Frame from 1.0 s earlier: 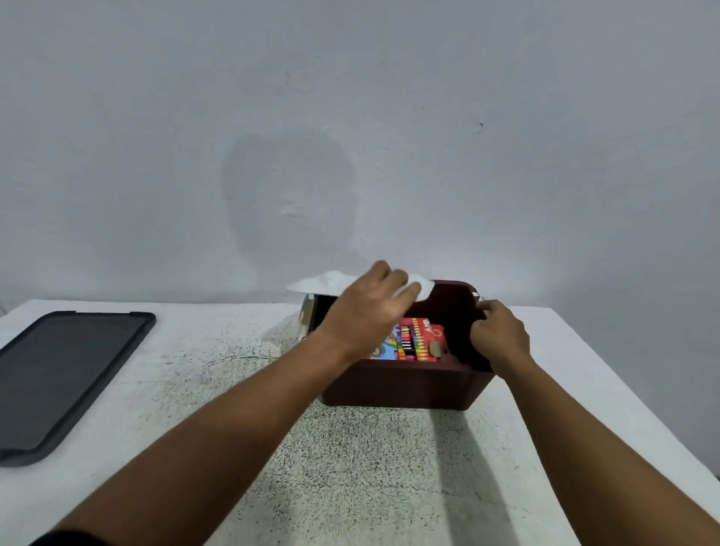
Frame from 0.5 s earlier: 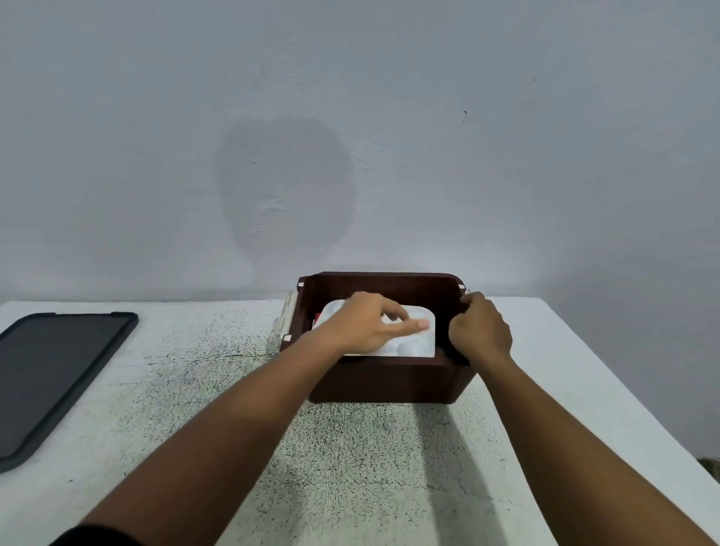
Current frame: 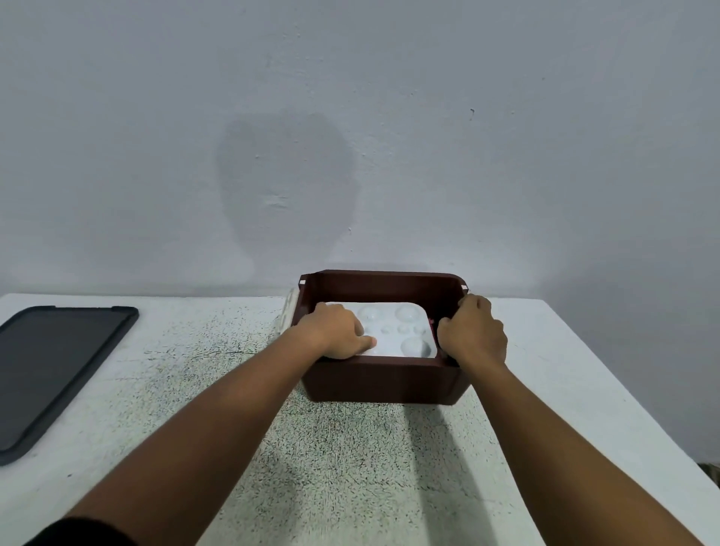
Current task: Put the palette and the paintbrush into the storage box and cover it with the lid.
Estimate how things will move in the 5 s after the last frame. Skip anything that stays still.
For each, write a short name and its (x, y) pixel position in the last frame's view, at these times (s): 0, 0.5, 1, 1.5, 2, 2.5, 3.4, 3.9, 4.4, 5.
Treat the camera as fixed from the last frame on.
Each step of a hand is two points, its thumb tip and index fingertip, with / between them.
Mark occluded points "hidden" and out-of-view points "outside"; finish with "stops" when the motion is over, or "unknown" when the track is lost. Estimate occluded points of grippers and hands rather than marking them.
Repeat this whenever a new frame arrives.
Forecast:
white paint palette: (377, 332) (316, 336) (316, 336) (316, 336) (316, 336) (316, 336) (316, 336) (316, 336) hidden hidden
gray plastic storage box lid: (45, 369) (45, 369) (3, 378) (101, 297) (243, 223) (341, 184) (309, 210) (323, 258) (329, 311) (332, 314)
left hand: (375, 339)/(362, 332) (156, 342)/(154, 335) (77, 388)/(91, 380) (102, 308)/(109, 290) (216, 213)/(228, 210) (282, 145)/(277, 116) (206, 211)/(209, 218) (233, 260)/(240, 272) (239, 292)/(231, 314) (247, 305)/(234, 318)
right hand: (451, 318)/(467, 304) (412, 324)/(428, 314) (381, 325)/(401, 316) (383, 322)/(403, 314) (382, 288)/(415, 255) (446, 181)/(450, 176) (397, 317)/(397, 287) (432, 316)/(431, 318) (407, 284)/(427, 307) (413, 295)/(422, 300)

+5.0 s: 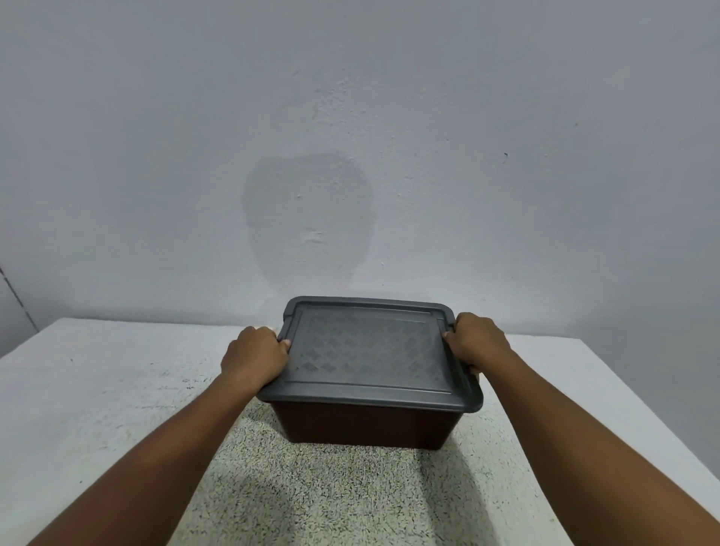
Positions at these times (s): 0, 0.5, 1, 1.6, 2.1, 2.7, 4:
left hand: (285, 337)/(271, 349) (285, 334)/(282, 339) (288, 327)/(280, 328) (284, 344)/(277, 353) (286, 342)/(283, 324) (287, 335)/(285, 330) (291, 336)/(284, 333)
right hand: (448, 332)/(457, 337) (446, 326)/(451, 319) (445, 321)/(447, 318) (446, 331)/(449, 328) (449, 332)/(452, 324) (442, 348)/(463, 331) (448, 333)/(457, 334)

